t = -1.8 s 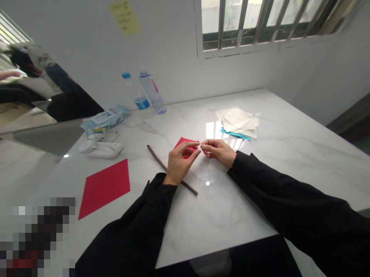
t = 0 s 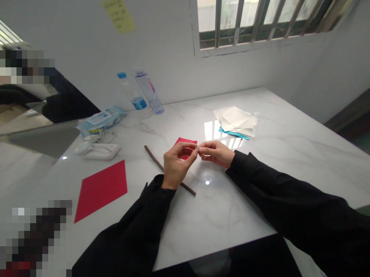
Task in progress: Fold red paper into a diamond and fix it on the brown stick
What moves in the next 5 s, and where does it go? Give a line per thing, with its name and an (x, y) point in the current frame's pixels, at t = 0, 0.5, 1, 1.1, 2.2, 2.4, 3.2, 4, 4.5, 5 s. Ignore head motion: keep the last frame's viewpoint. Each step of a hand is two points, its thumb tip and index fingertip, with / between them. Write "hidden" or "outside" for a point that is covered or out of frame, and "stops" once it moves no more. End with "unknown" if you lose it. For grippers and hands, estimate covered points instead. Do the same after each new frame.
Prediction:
left hand: (201, 150)/(197, 148) (198, 150)/(195, 147) (200, 149)/(196, 147) (200, 149)/(196, 147) (201, 150)/(199, 150) (201, 151)/(199, 149) (201, 152)/(198, 151) (201, 152)/(198, 151) (201, 154)/(199, 151) (203, 155)/(198, 155)

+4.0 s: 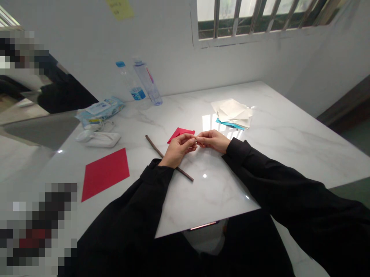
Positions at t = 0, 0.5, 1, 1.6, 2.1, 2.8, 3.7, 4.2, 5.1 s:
folded red paper: (181, 134) (181, 134) (181, 134) (181, 134) (181, 134) (181, 137) (187, 145) (189, 145) (186, 141)
small piece of tape: (196, 137) (196, 139) (196, 140) (212, 129) (232, 126) (232, 125) (209, 134) (196, 133) (194, 137)
left hand: (197, 140)/(195, 140) (197, 141)/(195, 140) (198, 142)/(195, 143) (193, 138)/(192, 136) (191, 138)/(192, 138) (177, 139)/(181, 137) (186, 144)/(183, 138) (191, 145)/(184, 128) (189, 140)/(187, 137)
right hand: (196, 139)/(197, 143) (196, 141)/(197, 143) (196, 142)/(198, 145) (213, 128)/(213, 130) (233, 125)/(235, 125) (234, 125)/(232, 125) (211, 135)/(213, 134) (195, 134)/(196, 135) (193, 139)/(193, 137)

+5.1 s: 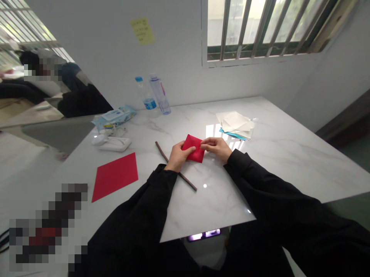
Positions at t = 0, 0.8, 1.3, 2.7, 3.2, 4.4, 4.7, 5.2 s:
right hand: (200, 147)/(200, 145) (200, 145)/(201, 145) (199, 148)/(198, 148) (200, 146)/(200, 146) (199, 145)/(200, 146) (200, 144)/(208, 130) (199, 144)/(200, 140) (199, 144)/(200, 140)

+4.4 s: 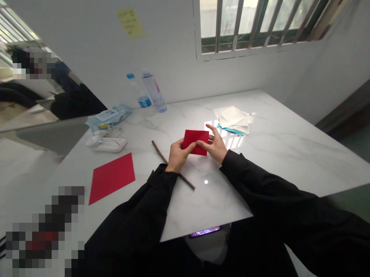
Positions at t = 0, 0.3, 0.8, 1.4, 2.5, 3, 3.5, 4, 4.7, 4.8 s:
right hand: (196, 142)/(204, 127) (196, 142)/(197, 138) (196, 141)/(197, 138) (196, 141)/(197, 138) (198, 140)/(199, 128) (198, 142)/(197, 141) stops

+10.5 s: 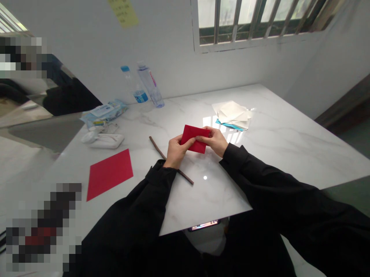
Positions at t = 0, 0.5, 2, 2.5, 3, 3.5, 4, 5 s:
left hand: (197, 138)/(195, 135) (197, 138)/(195, 135) (197, 138)/(196, 136) (197, 138)/(196, 136) (197, 138)/(195, 135) (195, 137)/(192, 134) (196, 138)/(194, 135) (180, 129)/(188, 133)

